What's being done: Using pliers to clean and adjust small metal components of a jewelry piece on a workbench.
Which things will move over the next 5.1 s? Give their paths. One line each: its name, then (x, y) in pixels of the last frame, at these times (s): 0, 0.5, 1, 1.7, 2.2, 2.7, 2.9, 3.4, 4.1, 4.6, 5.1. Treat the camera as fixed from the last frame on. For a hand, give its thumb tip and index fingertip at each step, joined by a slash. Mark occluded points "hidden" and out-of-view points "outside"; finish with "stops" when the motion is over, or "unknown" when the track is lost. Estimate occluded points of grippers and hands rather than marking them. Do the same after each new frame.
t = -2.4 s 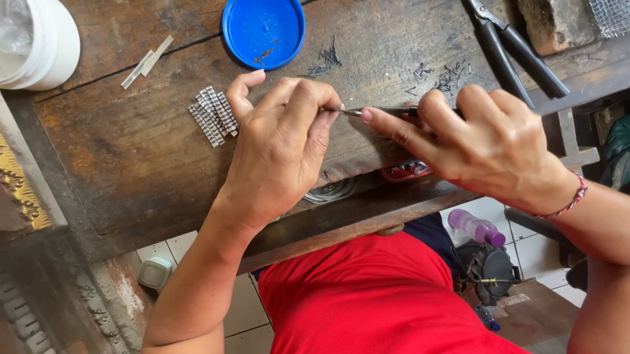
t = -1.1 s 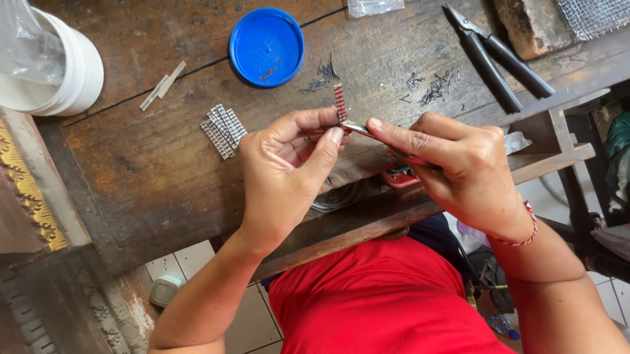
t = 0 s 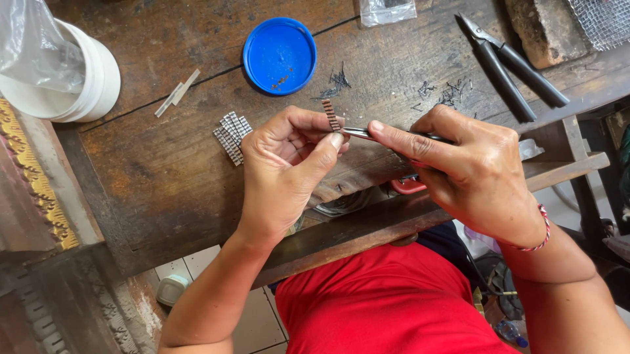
black-handled needle-nose pliers: (402, 148) (401, 150) (387, 143) (406, 93) (382, 79) (401, 92) (405, 90) (403, 106) (361, 117) (370, 126) (407, 141)
small metal link strip: (332, 116) (343, 104) (325, 103) (236, 99) (245, 94) (257, 94) (278, 95) (305, 90) (235, 79) (249, 82) (323, 108)
left hand: (341, 138)/(336, 127) (338, 133)/(337, 121) (322, 131)/(320, 132) (228, 116)/(221, 113) (233, 111)/(226, 111) (245, 114)/(243, 116) (269, 119)/(265, 121) (310, 124)/(308, 122) (248, 111)/(243, 113) (255, 116)/(250, 117) (320, 135)/(316, 135)
right hand: (417, 141)/(377, 128) (405, 143)/(375, 125) (390, 140)/(360, 128) (438, 89)/(365, 93) (400, 68)/(337, 88) (436, 83)/(352, 92) (421, 87)/(357, 88) (419, 96)/(361, 95) (375, 107)/(311, 132) (394, 112)/(324, 135) (422, 137)/(376, 123)

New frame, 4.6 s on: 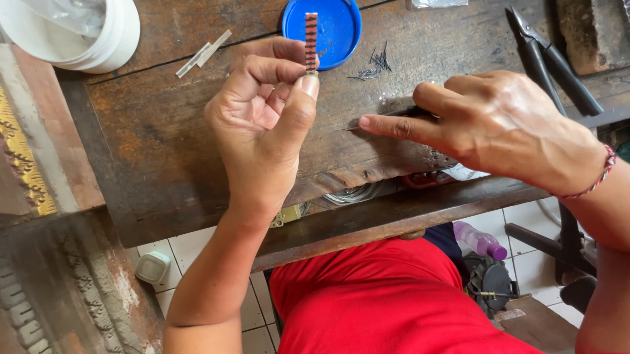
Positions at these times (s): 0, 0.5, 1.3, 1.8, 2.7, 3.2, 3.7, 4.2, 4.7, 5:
black-handled needle-nose pliers: (411, 112) (460, 129) (451, 134) (425, 139) (439, 138) (432, 143) (450, 160) (458, 132) (434, 150) (433, 149)
small metal link strip: (311, 42) (378, 83) (399, 100) (376, 83) (396, 74) (376, 84) (389, 112) (377, 101) (385, 89) (387, 95)
left hand: (310, 82)/(304, 83) (370, 113)/(366, 113) (381, 124)/(381, 123) (381, 115)/(384, 115) (390, 106)/(393, 104) (386, 117)/(382, 110) (408, 142)/(410, 127) (389, 122)/(388, 109) (390, 105)/(388, 93) (390, 110)/(387, 100)
right hand: (437, 99)/(362, 116) (474, 127)/(431, 107) (481, 136)/(422, 111) (440, 145)/(414, 108) (447, 140)/(426, 103) (435, 139)/(418, 105) (433, 179)/(412, 132) (450, 146)/(427, 110) (451, 145)/(422, 117) (450, 147)/(416, 118)

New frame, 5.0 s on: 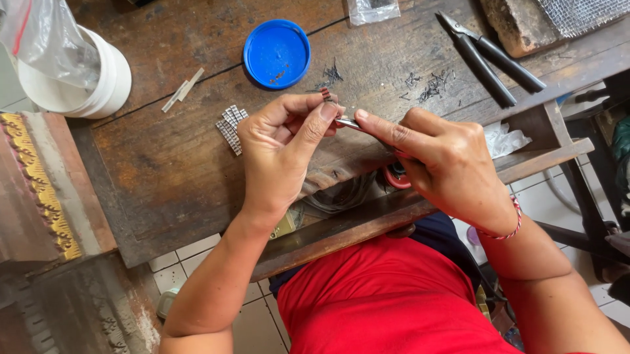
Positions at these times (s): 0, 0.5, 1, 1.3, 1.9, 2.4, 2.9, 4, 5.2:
black-handled needle-nose pliers: (386, 143) (376, 30) (389, 73) (385, 74) (383, 80) (381, 86) (382, 90) (412, 48) (430, 57)
small metal link strip: (328, 99) (307, 94) (316, 91) (321, 95) (321, 94) (320, 93) (318, 93) (302, 96) (327, 114)
left hand: (331, 111)/(330, 104) (292, 91)/(305, 87) (298, 93)/(316, 84) (305, 95)/(323, 87) (303, 95)/(323, 85) (304, 93)/(322, 84) (299, 93)/(320, 84) (293, 96)/(294, 90) (310, 104)/(320, 102)
right hand: (405, 139)/(362, 117) (370, 20)/(337, 8) (399, 53)/(361, 63) (407, 53)/(353, 65) (395, 60)/(351, 72) (401, 62)/(350, 76) (394, 67)/(349, 83) (419, 21)/(382, 27) (403, 77)/(373, 54)

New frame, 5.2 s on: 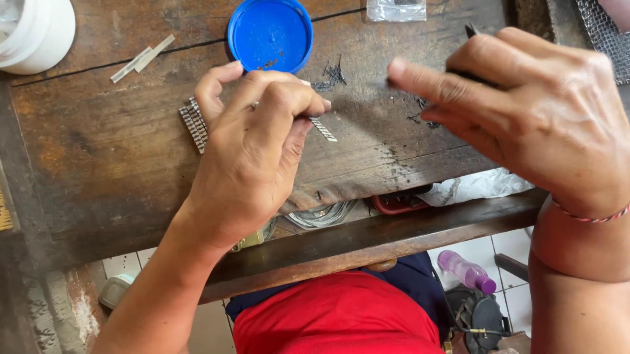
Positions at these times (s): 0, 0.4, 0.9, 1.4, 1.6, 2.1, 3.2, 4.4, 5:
black-handled needle-nose pliers: (458, 81) (416, 114) (410, 115) (405, 116) (399, 117) (399, 114) (411, 113) (415, 117) (391, 129)
small metal link strip: (322, 129) (324, 126) (326, 124) (326, 124) (323, 118) (322, 114) (336, 142) (300, 100) (303, 83)
left hand: (303, 112)/(316, 112) (303, 113)/(317, 110) (303, 111)/(313, 115) (303, 109)/(314, 114) (302, 104)/(310, 109) (300, 100)/(307, 104) (315, 126)/(328, 129) (311, 109)/(306, 101) (316, 112)/(317, 101)
right hand: (420, 99)/(391, 64) (407, 120)/(368, 113) (394, 118)/(360, 110) (391, 121)/(354, 113) (396, 130)/(352, 115) (391, 130)/(352, 112) (432, 109)/(367, 106) (421, 112)/(373, 109) (393, 123)/(362, 104)

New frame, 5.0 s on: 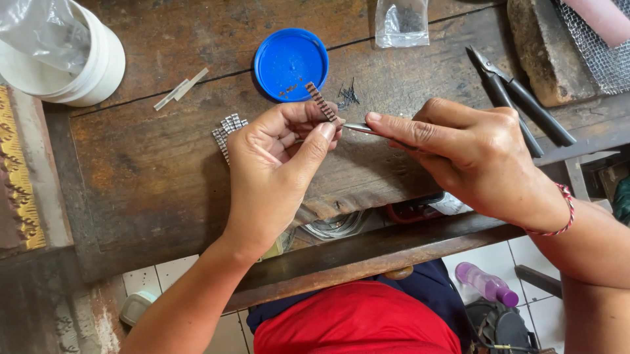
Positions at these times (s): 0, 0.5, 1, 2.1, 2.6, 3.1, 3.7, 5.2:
black-handled needle-nose pliers: (402, 140) (398, 141) (400, 141) (404, 134) (400, 140) (394, 142) (404, 130) (421, 105)
small metal link strip: (322, 102) (325, 116) (328, 117) (331, 116) (337, 99) (334, 98) (326, 96) (282, 96)
left hand: (334, 127)/(334, 117) (338, 134)/(331, 126) (340, 135)/(336, 126) (342, 137)/(338, 126) (345, 134)/(341, 127) (339, 133)/(334, 128) (334, 128)/(327, 131) (274, 114)/(270, 121)
right hand: (403, 135)/(374, 119) (405, 139)/(370, 122) (408, 140)/(375, 124) (415, 133)/(374, 124) (423, 135)/(376, 120) (413, 133)/(373, 121) (418, 122)/(374, 116) (442, 110)/(383, 94)

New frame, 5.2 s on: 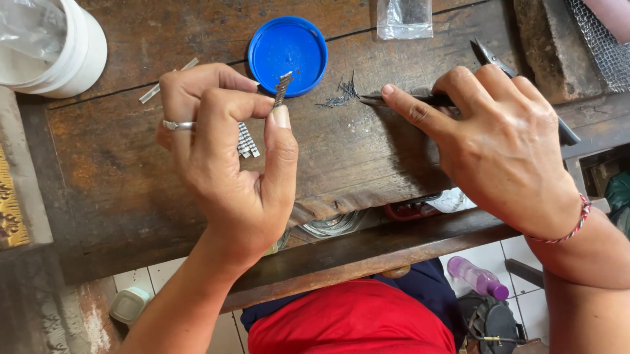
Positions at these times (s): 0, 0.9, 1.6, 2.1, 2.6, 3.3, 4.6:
black-handled needle-nose pliers: (425, 100) (433, 141) (417, 148) (419, 147) (415, 138) stops
small metal link strip: (282, 90) (334, 98) (362, 126) (366, 128) (345, 114) (331, 104) (339, 95)
left hand: (272, 109)/(269, 117) (331, 130)/(323, 135) (342, 151)/(342, 150) (342, 153)/(341, 152) (344, 138)/(339, 140) (348, 130)/(342, 133) (351, 130)/(349, 119)
right hand: (447, 106)/(386, 89) (427, 139)/(401, 122) (435, 139)/(386, 133) (435, 145)/(385, 132) (424, 134)/(385, 121) (425, 124)/(385, 108) (419, 129)/(386, 105)

